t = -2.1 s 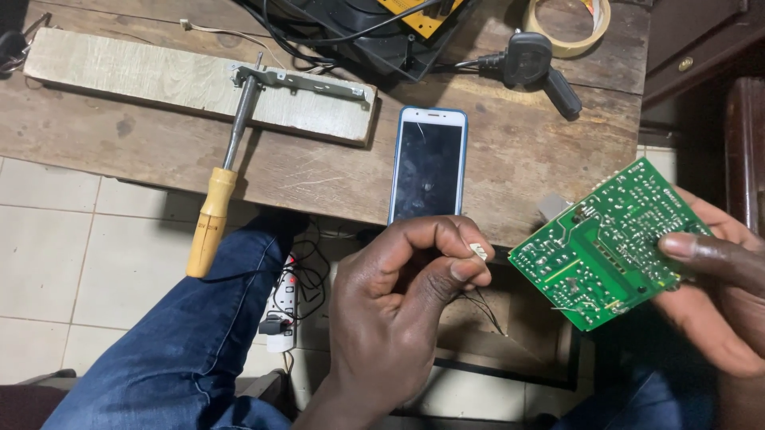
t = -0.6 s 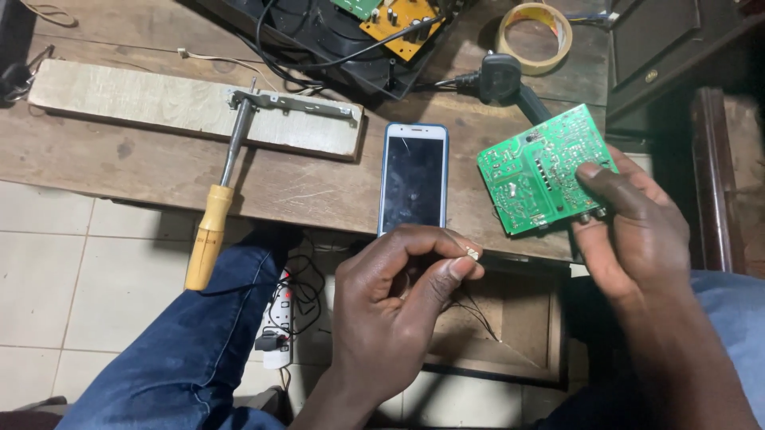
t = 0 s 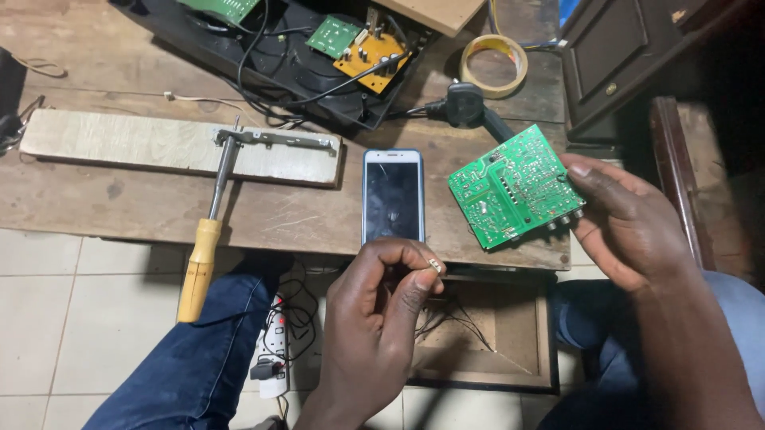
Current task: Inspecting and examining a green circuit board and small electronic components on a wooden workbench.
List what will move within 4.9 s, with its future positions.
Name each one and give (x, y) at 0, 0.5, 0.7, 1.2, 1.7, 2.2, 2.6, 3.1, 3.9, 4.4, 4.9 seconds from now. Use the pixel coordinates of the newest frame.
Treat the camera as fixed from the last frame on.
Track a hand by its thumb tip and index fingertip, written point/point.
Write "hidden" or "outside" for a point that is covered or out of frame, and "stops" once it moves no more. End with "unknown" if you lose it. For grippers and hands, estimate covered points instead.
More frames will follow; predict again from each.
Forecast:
small white connector: (436, 265) (464, 278) (470, 292) (474, 304) (479, 298) (466, 280) (473, 291) (486, 297) (488, 319) (486, 323) (474, 302)
left hand: (425, 272)/(428, 272) (459, 284)/(468, 272) (470, 296)/(470, 284) (485, 315)/(483, 301) (474, 304)/(482, 298) (465, 288)/(468, 276) (466, 295)/(471, 286) (476, 304)/(480, 294) (480, 321)/(480, 313) (480, 325)/(476, 319) (467, 303)/(467, 301)
right hand: (574, 172)/(557, 162) (526, 277)/(526, 274) (488, 303)/(484, 282) (487, 317)/(479, 302) (501, 305)/(491, 295) (504, 293)/(500, 279) (486, 298)/(479, 284) (497, 298)/(497, 299) (505, 311)/(500, 319) (507, 315)/(505, 324) (486, 319)/(485, 289)

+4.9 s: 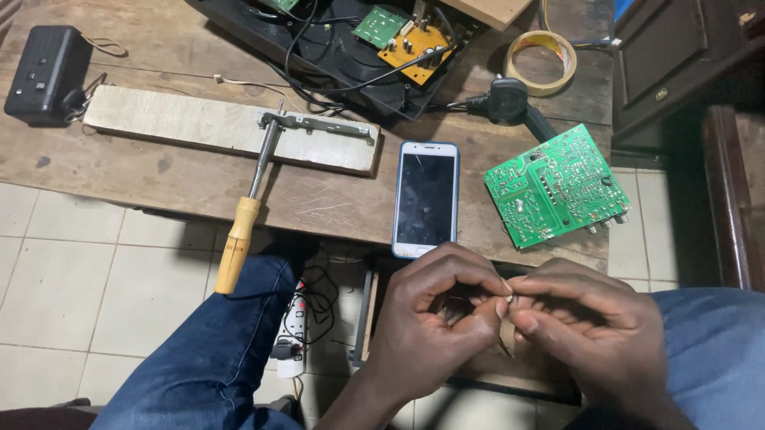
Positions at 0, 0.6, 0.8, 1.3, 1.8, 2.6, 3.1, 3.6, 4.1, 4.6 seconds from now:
small white connector: (508, 299) (516, 300) (519, 302) (522, 312) (520, 316) (516, 322) (514, 326) (507, 322) (489, 297) (487, 290)
left hand: (503, 299)/(504, 296) (521, 307)/(518, 291) (525, 310)/(521, 294) (521, 311)/(520, 302) (519, 314)/(518, 306) (518, 330)/(510, 318) (510, 330)/(505, 321) (504, 324)/(499, 317) (487, 300)/(495, 290) (485, 292)/(494, 283)
right hand: (517, 318)/(518, 288) (526, 305)/(529, 307) (530, 307)/(532, 311) (528, 314)/(529, 321) (535, 323)/(533, 331) (553, 336)/(541, 335) (560, 341)/(551, 344) (564, 346)/(558, 345) (617, 282)/(609, 313) (572, 286)/(582, 268)

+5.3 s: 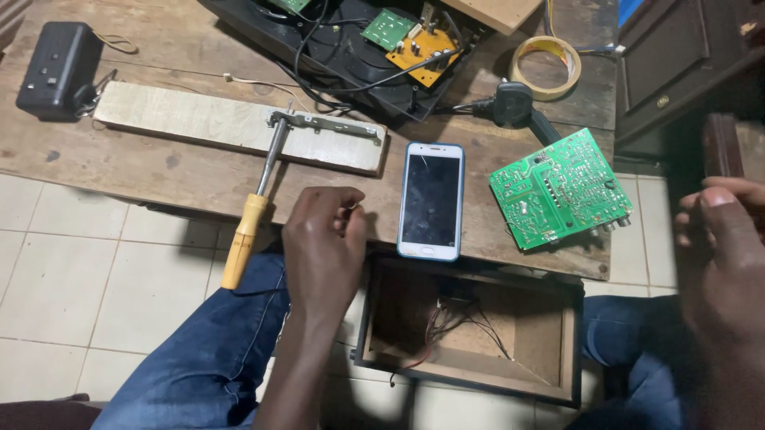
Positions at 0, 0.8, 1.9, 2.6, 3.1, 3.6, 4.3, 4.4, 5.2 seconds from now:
green circuit board with heatsink: (559, 190) (557, 187) (553, 189) (579, 245) (468, 202) (512, 247) (507, 283) (507, 286) (510, 299)
small white connector: (356, 205) (372, 178) stops
left hand: (356, 208)/(358, 199) (291, 208)/(267, 178) (394, 216)/(379, 225) (552, 310)/(524, 232) (433, 244)/(419, 193) (425, 251)/(459, 203) (421, 254)/(475, 224) (426, 259)/(479, 231) (444, 271)/(501, 249)
right hand: (713, 195)/(709, 186) (611, 206)/(613, 187) (594, 199)/(594, 187) (535, 302)/(550, 252) (602, 203)/(607, 185) (589, 179)/(589, 183) (598, 282)/(608, 272) (577, 295)/(585, 279) (535, 296)/(558, 277)

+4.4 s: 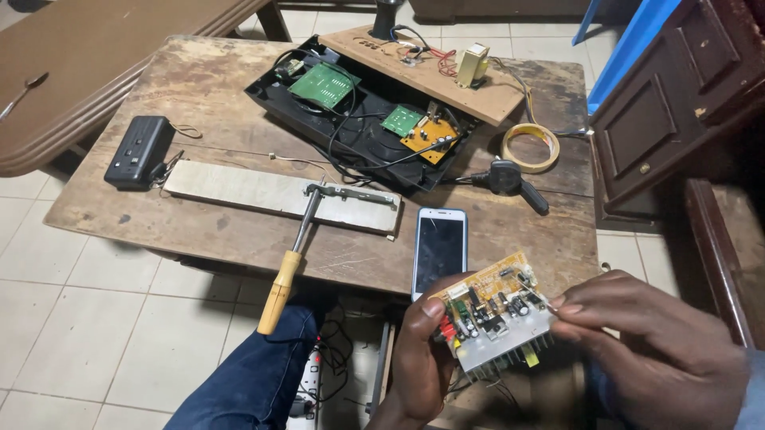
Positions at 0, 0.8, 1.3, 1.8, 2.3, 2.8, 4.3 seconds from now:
green circuit board with heatsink: (497, 317) (497, 317) (501, 304) (509, 306) (522, 304) (521, 303) (526, 289)
left hand: (437, 303)/(481, 281) (451, 309)/(498, 294) (508, 341)/(499, 272) (570, 389)/(501, 279) (569, 372)/(517, 281) (569, 365)/(518, 283) (552, 355)/(537, 292)
right hand: (559, 329)/(563, 315) (525, 330)/(541, 314) (549, 297)/(559, 287) (562, 277)/(572, 275) (559, 272)/(562, 270) (562, 275)/(573, 271) (555, 295)/(569, 253)

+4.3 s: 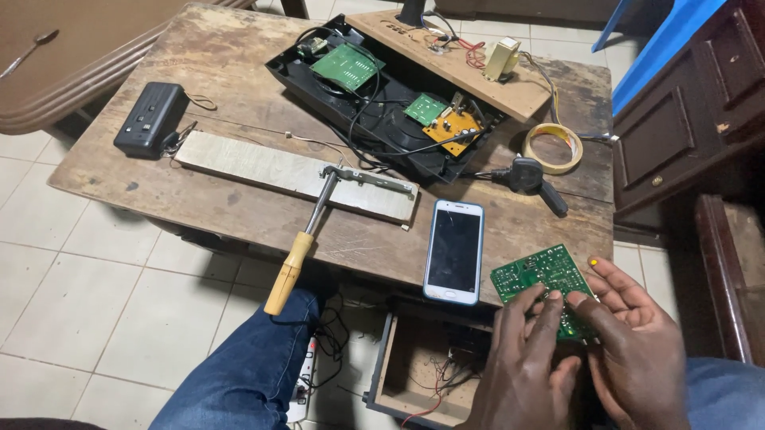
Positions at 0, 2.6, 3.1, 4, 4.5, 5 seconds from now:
green circuit board with heatsink: (545, 293) (602, 258) stops
left hand: (570, 361)/(561, 296) (361, 267)/(367, 266) (399, 285)/(391, 248) (395, 276)/(400, 225) (403, 282)/(399, 227) (411, 273)/(399, 252)
right hand: (574, 301)/(590, 260) (626, 265)/(621, 275) (621, 256)/(605, 261) (621, 263)/(660, 231) stops

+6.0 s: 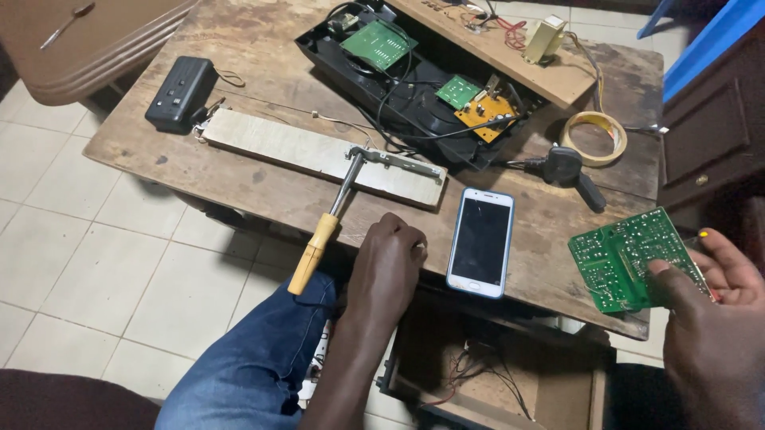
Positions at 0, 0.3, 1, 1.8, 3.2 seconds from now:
small white connector: (422, 245) hidden hidden hidden (434, 233)
left hand: (416, 248)/(422, 243) (418, 246)/(421, 240) (414, 245)/(426, 234) (429, 243)/(433, 234) (439, 241)/(436, 234)

